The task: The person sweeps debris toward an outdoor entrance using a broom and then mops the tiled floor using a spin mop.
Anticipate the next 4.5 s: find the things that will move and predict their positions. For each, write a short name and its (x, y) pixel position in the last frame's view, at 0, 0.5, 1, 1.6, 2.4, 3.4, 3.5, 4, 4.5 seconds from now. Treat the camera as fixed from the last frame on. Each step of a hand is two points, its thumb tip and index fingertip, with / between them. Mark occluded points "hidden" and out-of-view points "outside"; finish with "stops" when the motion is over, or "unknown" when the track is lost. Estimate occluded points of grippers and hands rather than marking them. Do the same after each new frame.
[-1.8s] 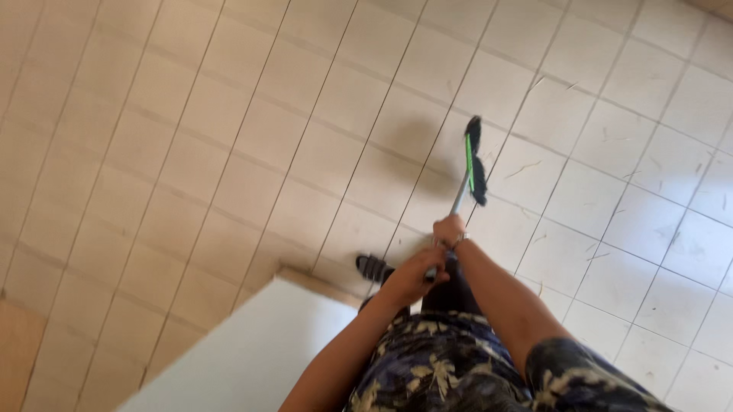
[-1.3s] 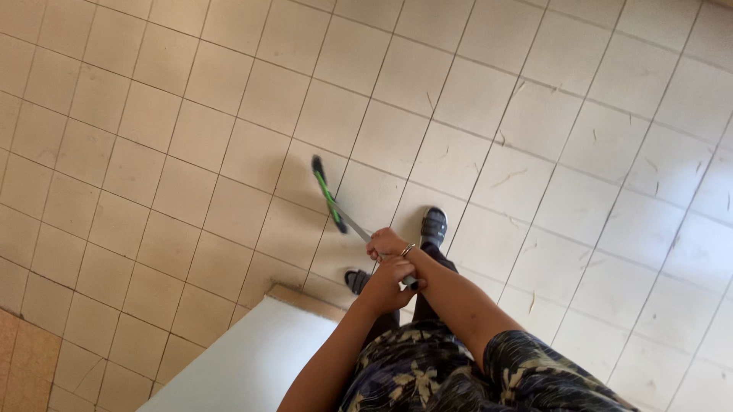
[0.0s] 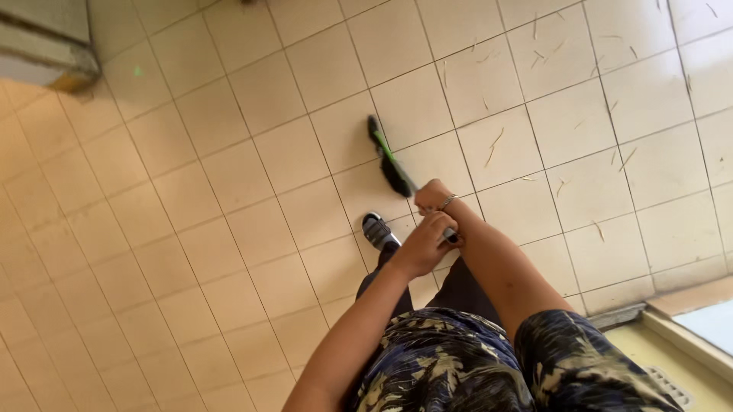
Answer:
green broom with gray handle: (396, 167) (430, 132) (487, 100) (528, 88) (610, 103) (712, 125) outside (688, 227) outside
left hand: (462, 247)/(456, 233) (442, 264)/(440, 252) (539, 176)/(543, 162) (551, 177)/(536, 155) (544, 165)/(533, 153) outside/(721, 181) outside (703, 205)/(695, 204) outside
right hand: (418, 208)/(424, 211) (416, 194)/(422, 198) (471, 156)/(477, 157) (480, 147)/(476, 149) (533, 144)/(527, 144) (616, 145)/(614, 147) (620, 155)/(619, 157) (617, 207)/(616, 205) (660, 157)/(659, 156)

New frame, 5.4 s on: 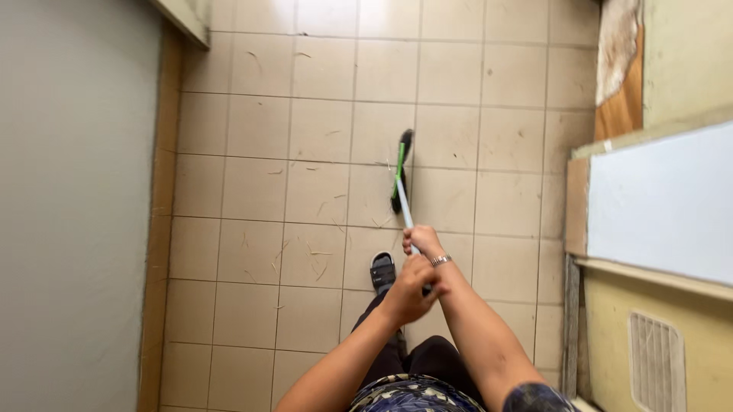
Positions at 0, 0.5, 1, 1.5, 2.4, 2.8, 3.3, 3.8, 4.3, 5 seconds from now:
green broom with gray handle: (402, 195) (402, 232) (377, 252) (318, 395) (266, 388) (225, 340) (211, 234) (166, 283) (195, 172) (304, 200)
left hand: (448, 284)/(435, 279) (458, 289)/(432, 294) (541, 360)/(506, 353) (399, 366)/(386, 364) (346, 374)/(347, 369) (265, 323)/(275, 325) (227, 297)/(238, 301) (189, 307)/(196, 307) (213, 288)/(212, 281) (291, 226)/(273, 238)
right hand: (406, 230)/(404, 233) (412, 241)/(413, 250) (425, 278)/(430, 280) (374, 366)/(374, 356) (325, 349)/(331, 347) (301, 306)/(300, 304) (296, 248)/(293, 239) (250, 288)/(247, 284) (248, 213)/(254, 216) (313, 209)/(306, 218)

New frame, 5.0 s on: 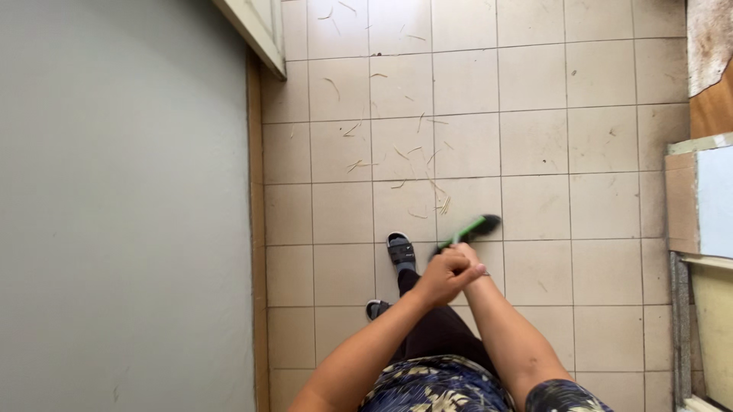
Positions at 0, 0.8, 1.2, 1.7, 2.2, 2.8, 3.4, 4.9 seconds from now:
green broom with gray handle: (458, 237) (529, 261) (559, 273) (474, 157) (422, 156) (438, 72) (426, 109) (421, 54)
left hand: (486, 273)/(458, 284) (510, 293)/(491, 296) (535, 277)/(523, 282) (516, 239)/(502, 250) (462, 192)/(445, 200) (463, 127)/(467, 92) (571, 98)/(581, 88) (411, 156)/(396, 146)
right hand: (445, 240)/(440, 250) (486, 275)/(482, 276) (507, 270)/(507, 272) (443, 200)/(444, 203) (418, 184)/(419, 186) (456, 106)/(457, 108) (481, 121)/(484, 125) (454, 66)/(459, 64)

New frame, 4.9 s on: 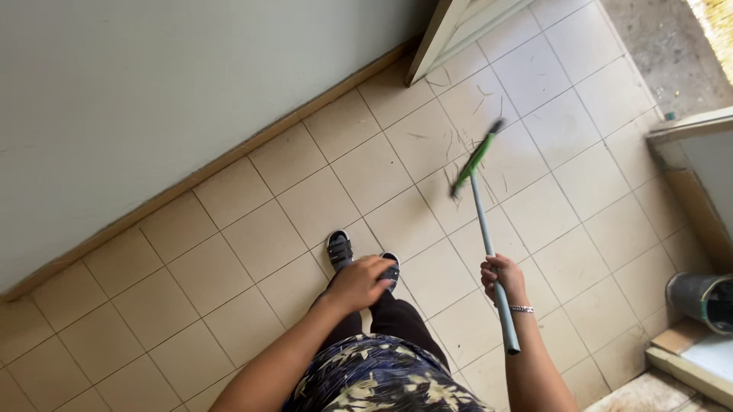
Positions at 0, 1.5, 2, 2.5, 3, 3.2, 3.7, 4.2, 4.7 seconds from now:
green broom with gray handle: (481, 217) (426, 145) (388, 133) (375, 134) (491, 153) (476, 138) (485, 98) (514, 140) (517, 133)
left hand: (387, 282)/(389, 261) (551, 236)/(538, 231) (474, 189)/(467, 186) (452, 193)/(450, 183) (544, 226)/(557, 213) (567, 210)/(585, 198) (578, 135)/(587, 94) (615, 237)/(623, 230) (580, 201)/(591, 189)
right hand: (485, 254)/(489, 256) (445, 180)/(446, 181) (397, 159)/(408, 169) (388, 160)/(392, 166) (490, 183)/(490, 188) (482, 165)/(483, 170) (508, 107)/(512, 115) (508, 186)/(507, 187) (500, 177)/(500, 181)

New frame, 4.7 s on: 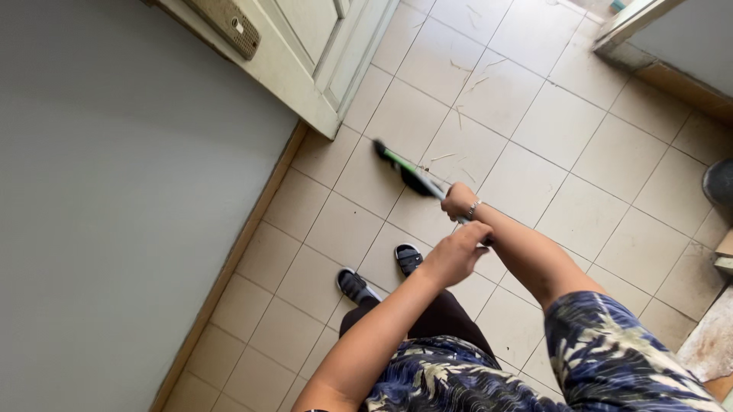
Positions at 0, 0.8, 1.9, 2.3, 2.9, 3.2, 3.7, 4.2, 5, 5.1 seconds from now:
green broom with gray handle: (424, 180) (453, 281) (541, 132) outside outside outside outside outside outside outside
left hand: (486, 253)/(490, 238) (420, 318)/(415, 310) (516, 156)/(536, 148) outside outside outside outside outside outside outside
right hand: (445, 207)/(448, 210) (435, 269)/(429, 275) (484, 176)/(480, 181) (493, 46)/(491, 48) (557, 22)/(555, 25) outside outside outside outside outside

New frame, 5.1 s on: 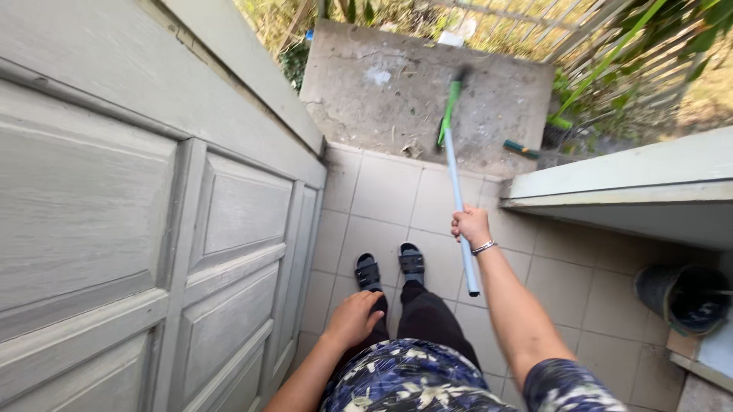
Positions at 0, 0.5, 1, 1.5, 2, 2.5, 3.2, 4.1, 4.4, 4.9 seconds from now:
green broom with gray handle: (455, 181) (471, 198) (567, 230) (623, 220) (654, 216) stops
left hand: (382, 310)/(380, 291) (388, 299)/(389, 283) (391, 281)/(386, 265) (379, 314)/(370, 303) (397, 297)/(388, 291) (525, 282)/(510, 280) outside outside outside outside
right hand: (454, 214)/(456, 215) (481, 222)/(480, 235) (584, 229)/(584, 235) (643, 195)/(616, 189) (540, 339)/(550, 335) outside outside outside outside outside

